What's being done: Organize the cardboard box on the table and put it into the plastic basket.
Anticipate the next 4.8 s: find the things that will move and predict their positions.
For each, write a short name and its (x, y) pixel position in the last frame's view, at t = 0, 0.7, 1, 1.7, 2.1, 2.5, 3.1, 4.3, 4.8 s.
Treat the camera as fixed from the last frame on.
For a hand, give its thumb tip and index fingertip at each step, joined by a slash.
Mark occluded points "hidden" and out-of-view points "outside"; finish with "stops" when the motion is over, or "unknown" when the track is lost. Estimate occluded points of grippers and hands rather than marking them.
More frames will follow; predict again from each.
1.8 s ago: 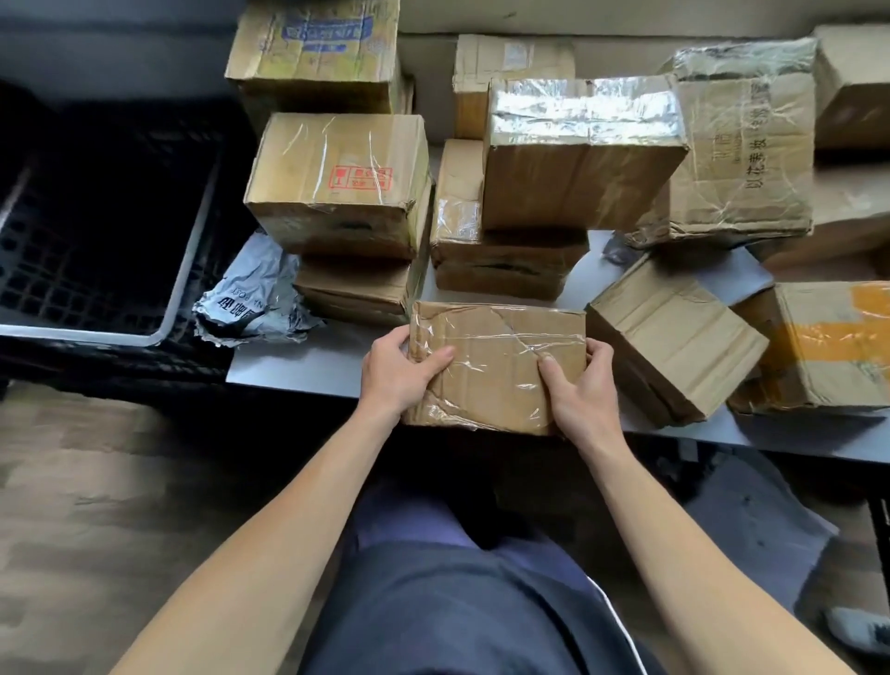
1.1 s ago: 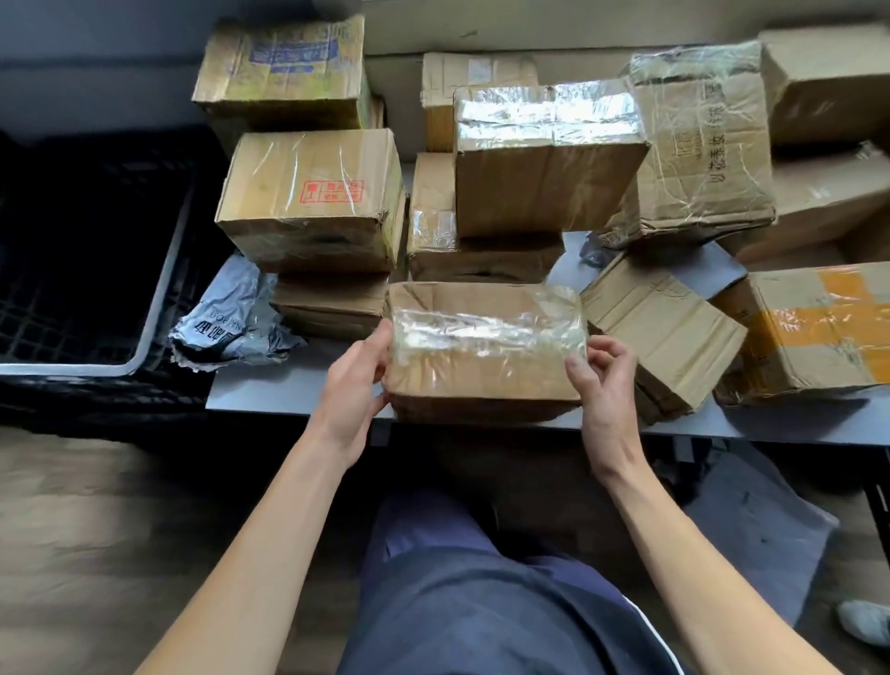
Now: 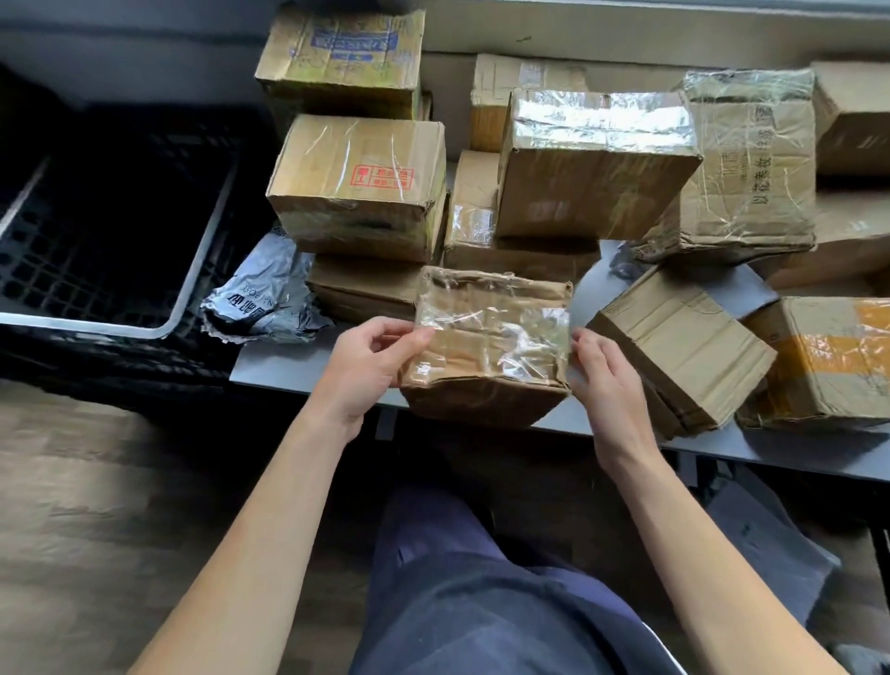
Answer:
taped cardboard box with blue-and-white label: (489, 345) (500, 342) (508, 358) (516, 342) (507, 374) (505, 371) (505, 378) (498, 409) (499, 408)
left hand: (428, 326)/(426, 334) (416, 356)/(407, 359) (415, 364)/(424, 365) (460, 357)/(450, 318) (422, 343)/(438, 344) (436, 365)/(431, 387) (459, 344)/(452, 313) (471, 330)/(468, 330) (471, 329)/(471, 329)
right hand: (583, 335)/(569, 329) (598, 345)/(591, 336) (583, 354)/(568, 348) (593, 375)/(585, 373) (581, 378)/(564, 348) (574, 386)/(577, 389) (570, 370)/(566, 354) (533, 334)/(537, 318) (533, 332)/(536, 318)

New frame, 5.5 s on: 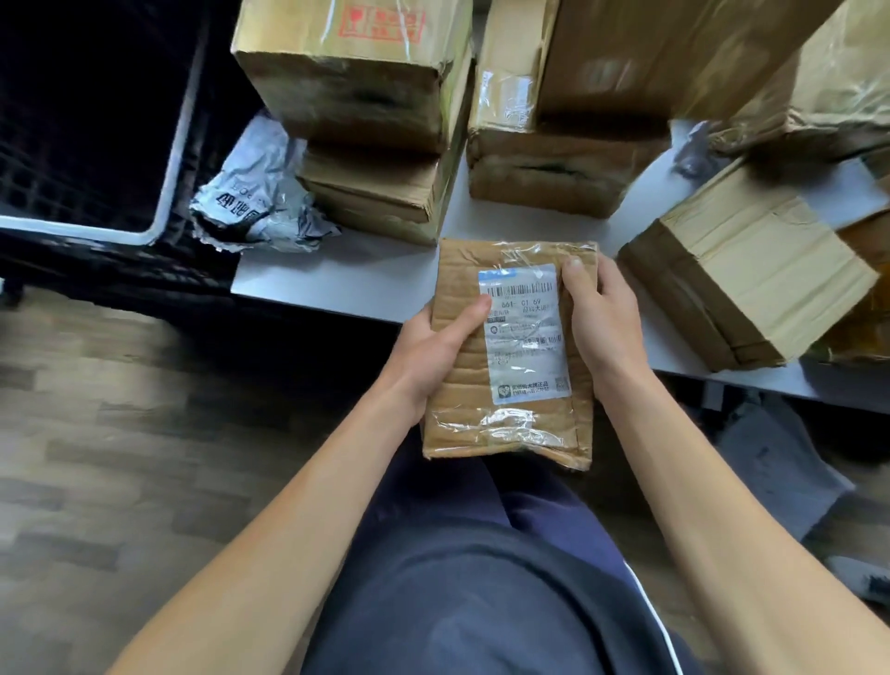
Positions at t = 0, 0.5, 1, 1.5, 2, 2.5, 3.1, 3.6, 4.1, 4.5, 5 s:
taped cardboard box with blue-and-white label: (512, 351) (410, 336) (76, 269) outside (13, 73) (96, 76) (113, 86) (117, 100) stops
cardboard box with red stamp: (355, 70) (355, 70) (355, 70) (355, 70) (355, 70) (355, 70) (355, 70) (355, 70) (355, 70) (368, 47) (372, 36)
left hand: (492, 300)/(484, 305) (345, 267)/(358, 275) outside outside outside (20, 78)/(35, 68) (88, 122)/(111, 115) (73, 68)/(108, 62) (216, 118)/(235, 89) (258, 13)/(249, 6) outside
right hand: (570, 258)/(560, 252) (458, 191)/(471, 174) outside/(45, 84) outside (35, 92)/(27, 103) (125, 111)/(116, 118) (120, 100)/(159, 113) (70, 64)/(102, 66) (301, 146)/(306, 141) (406, 59)/(451, 51) (458, 30)/outside

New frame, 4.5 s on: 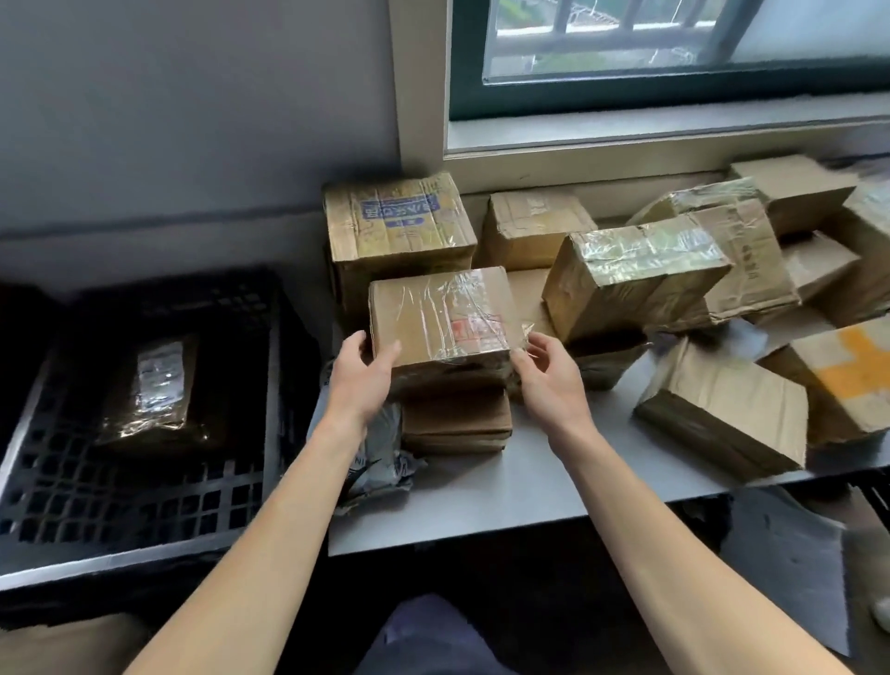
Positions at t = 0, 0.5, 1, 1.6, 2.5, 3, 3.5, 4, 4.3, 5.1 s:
cardboard box with red stamp: (445, 330) (480, 338) (630, 421) (577, 437) (590, 427) (585, 421) (579, 437) (580, 442) (602, 426) (578, 460)
left hand: (396, 338)/(364, 327) (459, 321)/(411, 310) (651, 416)/(595, 415) (542, 453)/(559, 456) (554, 440)/(560, 439) (601, 435)/(543, 438) (567, 467)/(543, 461) (569, 525)/(553, 478) (699, 444)/(673, 416) (591, 437)/(577, 399)
right hand: (513, 348)/(526, 331) (565, 336)/(568, 313) (727, 373)/(725, 371) (655, 402)/(633, 406) (665, 399)/(637, 408) (672, 406)/(654, 419) (664, 434)/(651, 414) (672, 486)/(667, 459) (672, 431)/(647, 427) (652, 468)/(654, 497)

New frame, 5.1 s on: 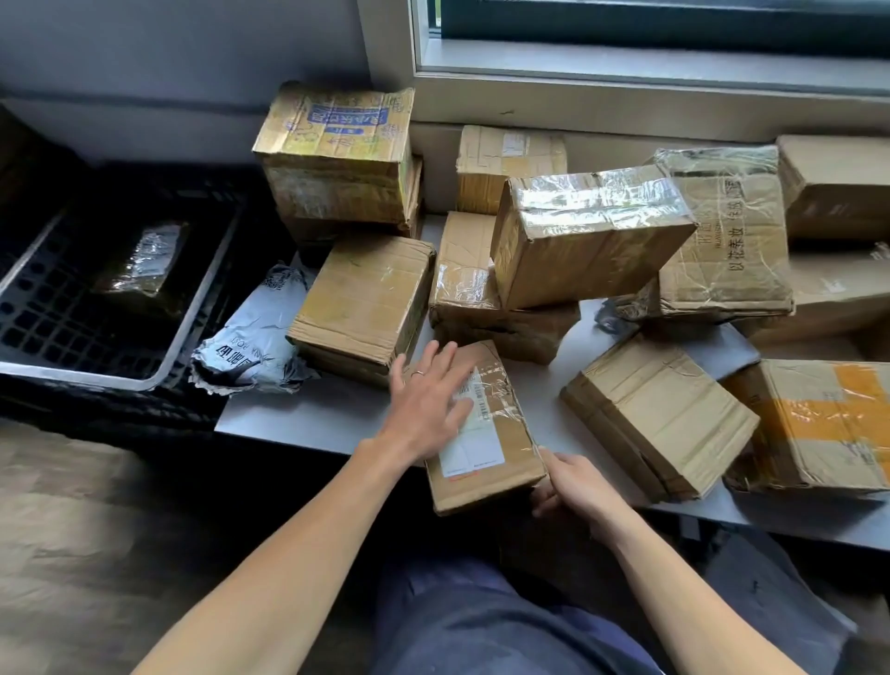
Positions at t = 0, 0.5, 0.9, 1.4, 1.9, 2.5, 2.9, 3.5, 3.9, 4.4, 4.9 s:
cardboard box with red stamp: (476, 425) (469, 422) (464, 421) (465, 421) (470, 414) (468, 417) (468, 417) (468, 417) (468, 419) (465, 436) (389, 418)
left hand: (466, 394)/(472, 354) (434, 413)/(415, 387) (424, 414)/(433, 402) (423, 413)/(432, 402) (482, 387)/(425, 359) (440, 380)/(419, 360) (472, 390)/(419, 362) (454, 381)/(420, 357) (484, 389)/(416, 358) (446, 394)/(439, 391) (378, 388)/(345, 377)
right hand: (537, 451)/(531, 482) (504, 391)/(498, 381) (501, 403)/(489, 392) (503, 406)/(489, 392) (506, 403)/(496, 386) (506, 406)/(497, 394) (506, 407)/(497, 394) (505, 402)/(497, 392) (506, 406)/(499, 394) (487, 403)/(503, 408) (370, 375)/(437, 367)

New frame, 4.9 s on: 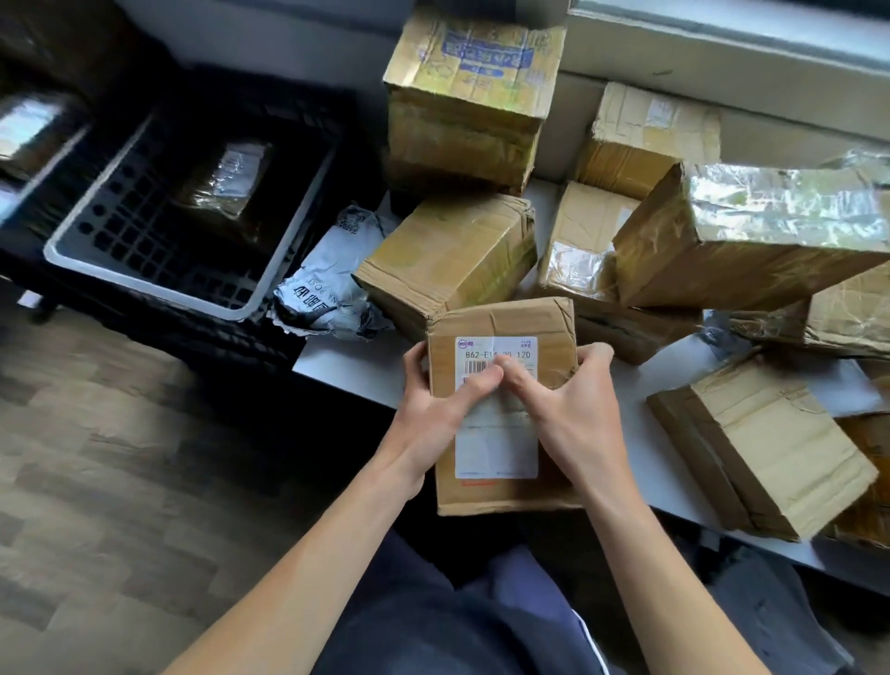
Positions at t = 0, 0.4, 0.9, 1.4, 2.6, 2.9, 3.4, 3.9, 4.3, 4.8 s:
cardboard box with red stamp: (503, 405) (429, 369) (387, 371) (167, 179) (277, 176) (285, 193) (294, 183) (292, 190) (297, 199) (292, 203)
left hand: (505, 375)/(451, 349) (414, 337)/(425, 331) (371, 339)/(385, 282) (150, 152)/(153, 128) (248, 185)/(254, 176) (247, 197)/(257, 193) (237, 204)/(249, 204) (236, 203)/(248, 203) (247, 229)/(251, 239) (249, 235)/(256, 240)
right hand: (496, 359)/(557, 359) (418, 310)/(496, 326) (398, 315)/(500, 314) (144, 122)/(239, 92) (274, 219)/(315, 237) (291, 237)/(327, 253) (307, 225)/(328, 224) (309, 246)/(328, 243) (298, 246)/(325, 248) (296, 258)/(309, 255)

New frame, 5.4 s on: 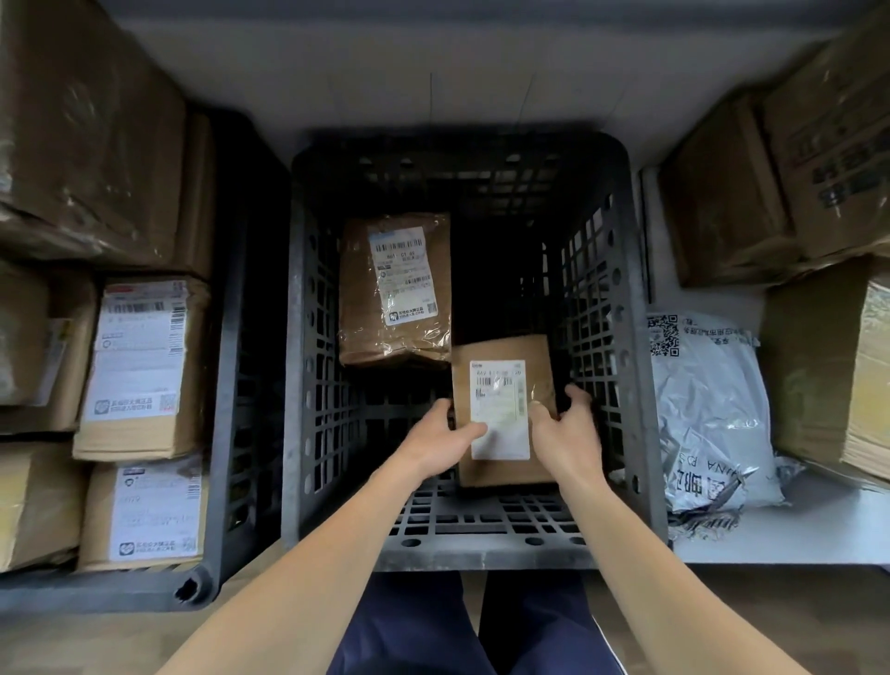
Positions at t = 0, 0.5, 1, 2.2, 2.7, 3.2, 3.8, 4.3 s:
cardboard box with red stamp: (505, 411) (521, 386) (373, 256) (394, 267) stops
plain yellowish-brown cardboard box: (832, 369) (832, 369) (832, 369) outside outside outside outside outside
left hand: (484, 421)/(461, 399) (490, 374)/(476, 373) (389, 336)/(351, 279) outside/(850, 434) outside/(843, 429) outside outside outside
right hand: (537, 405)/(567, 385) (565, 377)/(578, 369) (417, 307)/(421, 269) outside outside outside outside outside

